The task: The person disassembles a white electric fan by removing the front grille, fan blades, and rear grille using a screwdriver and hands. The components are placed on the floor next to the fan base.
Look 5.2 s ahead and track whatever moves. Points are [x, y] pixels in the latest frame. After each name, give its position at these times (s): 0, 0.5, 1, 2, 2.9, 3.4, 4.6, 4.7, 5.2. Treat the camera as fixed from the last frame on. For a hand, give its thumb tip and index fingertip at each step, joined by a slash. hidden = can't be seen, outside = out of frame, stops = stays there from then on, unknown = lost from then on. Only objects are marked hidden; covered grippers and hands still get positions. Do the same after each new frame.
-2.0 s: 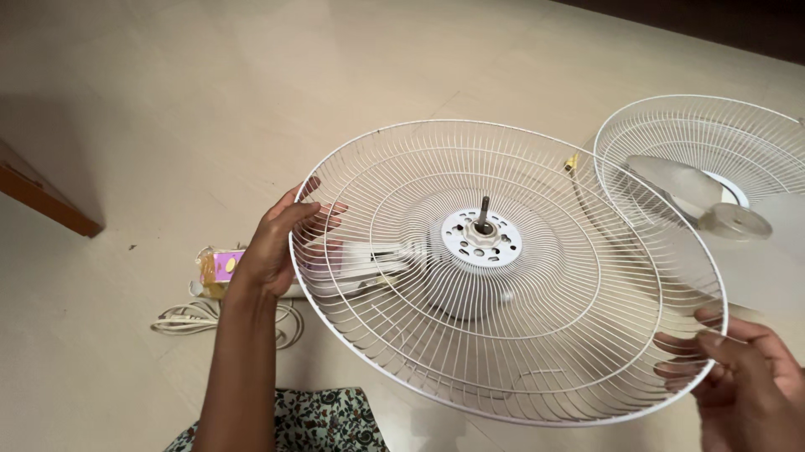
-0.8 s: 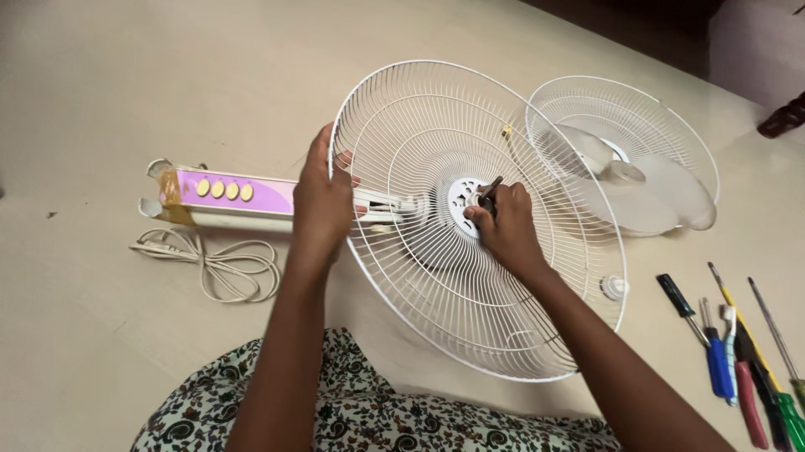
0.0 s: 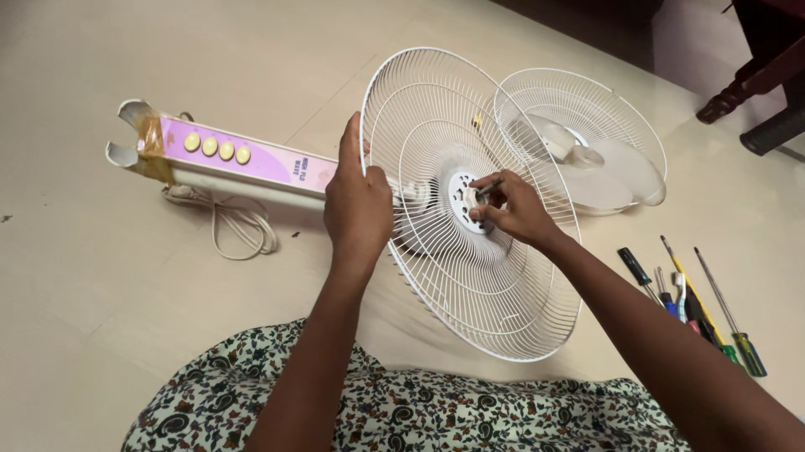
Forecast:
white wire rear fan grille: [468, 205] [470, 196] [465, 213] [471, 211] [456, 192] [433, 180] [434, 188] [437, 186] [442, 189]
fan body with motor and pink control panel: [302, 172] [302, 161] [311, 158] [367, 117] [371, 135] [335, 138] [339, 155] stops
white plastic locking ring nut: [477, 197] [473, 187] [469, 204] [479, 201] [463, 177] [443, 167] [423, 177] stops
left hand: [370, 172]/[348, 116] [383, 174]/[357, 117] [351, 180]/[333, 127] [385, 181]/[366, 120] [323, 164]/[306, 133] [309, 186]/[285, 143] [443, 193]/[428, 158] [443, 187]/[424, 162] [434, 169]/[401, 167]
right hand: [472, 216]/[476, 193] [469, 203]/[477, 180] [457, 208]/[476, 201] [475, 225]/[471, 192] [435, 190]/[468, 162] [426, 174]/[443, 174] [563, 205]/[552, 195] [565, 205]/[553, 193] [561, 212]/[558, 198]

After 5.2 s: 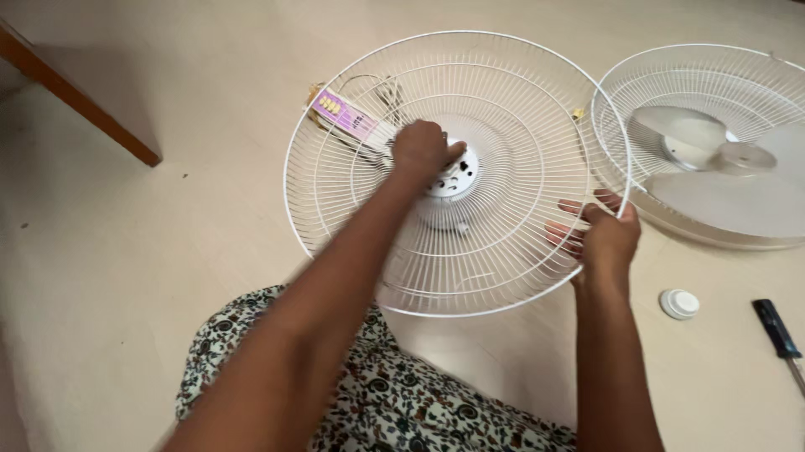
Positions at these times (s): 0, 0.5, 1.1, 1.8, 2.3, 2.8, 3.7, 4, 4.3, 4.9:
white wire rear fan grille: [454, 169] [452, 167] [450, 169] [454, 161] [447, 150] [440, 150] [437, 148] [434, 153] [439, 145] [451, 148]
white plastic locking ring nut: [444, 158] [440, 159] [441, 160] [446, 151] [441, 139] [436, 142] [436, 141] [432, 147] [441, 141] [443, 134]
left hand: [464, 151]/[433, 149] [463, 160]/[428, 154] [436, 179]/[428, 156] [461, 175]/[464, 130] [448, 155]/[439, 114] [463, 152]/[431, 122] [453, 148]/[426, 129] [445, 163]/[429, 140] [450, 156]/[437, 128] [455, 149]/[444, 125]
right hand: [593, 206]/[599, 191] [589, 206]/[601, 191] [589, 212]/[600, 196] [588, 205]/[600, 191] [589, 184]/[594, 177] [581, 183]/[584, 171] [578, 170]/[606, 140] [573, 176]/[611, 140] [533, 170]/[579, 127] [476, 276]/[455, 224]

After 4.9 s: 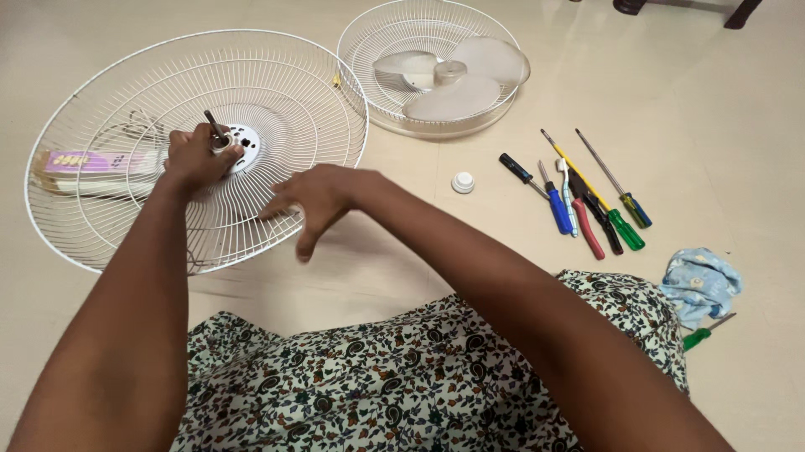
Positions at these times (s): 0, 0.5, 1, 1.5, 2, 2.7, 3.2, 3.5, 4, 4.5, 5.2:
white plastic locking ring nut: [221, 142] [220, 138] [218, 142] [217, 140] [215, 137] [210, 140] [207, 135] [211, 140] [206, 140] [204, 142] [208, 135]
left hand: [240, 151]/[219, 133] [229, 145]/[217, 129] [239, 141]/[203, 142] [235, 136]/[199, 137] [237, 134]/[199, 122] [229, 143]/[197, 140] [227, 134]/[187, 131] [222, 149]/[204, 132] [227, 144]/[199, 142] [217, 147]/[194, 136] [228, 136]/[189, 142]
right hand: [302, 249]/[263, 215] [310, 228]/[267, 218] [311, 228]/[272, 217] [310, 226]/[270, 215] [311, 224]/[272, 212] [313, 226]/[272, 214] [312, 225]/[269, 212] [310, 223]/[267, 211] [310, 226]/[268, 214] [309, 223]/[267, 212] [315, 224]/[272, 211]

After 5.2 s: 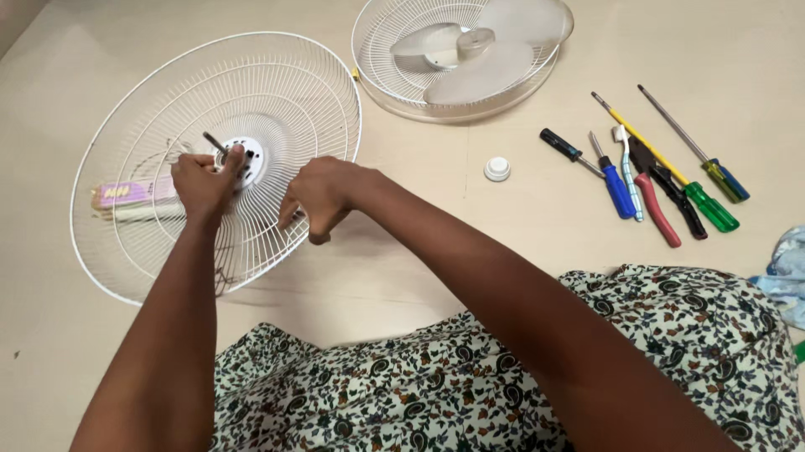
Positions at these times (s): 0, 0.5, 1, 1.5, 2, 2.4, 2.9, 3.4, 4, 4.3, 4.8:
white wire rear fan grille: [233, 164] [231, 167] [236, 175] [240, 178] [245, 176] [242, 177] [241, 176] [237, 171] [232, 172] [232, 172] [226, 161]
white plastic locking ring nut: [224, 158] [223, 162] [229, 169] [232, 171] [235, 170] [232, 171] [231, 168] [144, 112] [255, 159] [271, 156] [529, 179]
left hand: [242, 157]/[207, 167] [248, 166]/[205, 172] [246, 181]/[212, 178] [250, 183]/[224, 171] [248, 189]/[231, 161] [250, 178]/[217, 167] [244, 186]/[231, 160] [156, 100]/[139, 115] [274, 178]/[249, 149] [291, 201]/[248, 137] [296, 203]/[283, 161]
right hand: [327, 238]/[284, 229] [330, 236]/[288, 230] [333, 237]/[292, 232] [336, 236]/[293, 231] [339, 235]/[297, 232] [334, 236]/[293, 232] [334, 234]/[293, 230] [334, 229]/[294, 227] [265, 177]/[276, 153] [276, 149]/[281, 142] [537, 172]/[536, 171]

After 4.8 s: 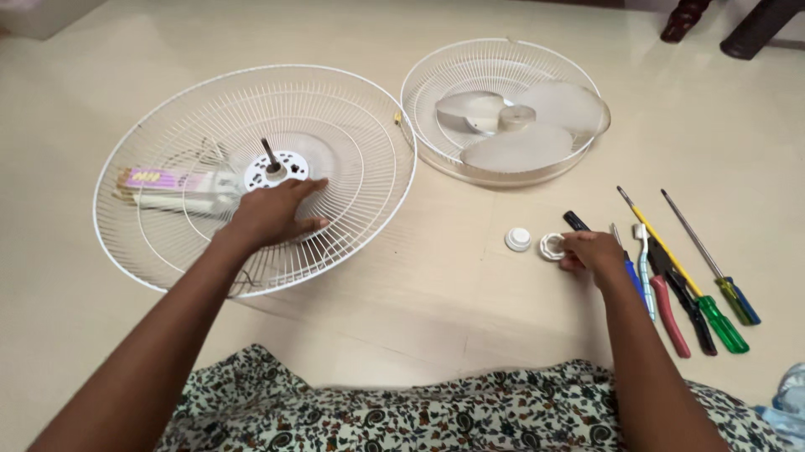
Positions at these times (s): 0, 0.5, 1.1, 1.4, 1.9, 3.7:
white wire rear fan grille: [270, 173] [284, 185] [261, 170] [214, 119] [283, 153] [350, 143]
fan body with motor and pink control panel: [201, 190] [201, 190] [201, 190] [201, 190] [150, 266] [130, 235]
left hand: [326, 226]/[322, 183] [316, 207]/[311, 180] [128, 238]/[122, 213] [76, 229]/[71, 199] [138, 246]/[170, 223] [185, 256]/[164, 220]
right hand: [562, 241]/[562, 240] [443, 176]/[444, 175] [390, 189]/[386, 153] [378, 142]/[372, 102] [416, 168]/[407, 150] [444, 194]/[443, 182]

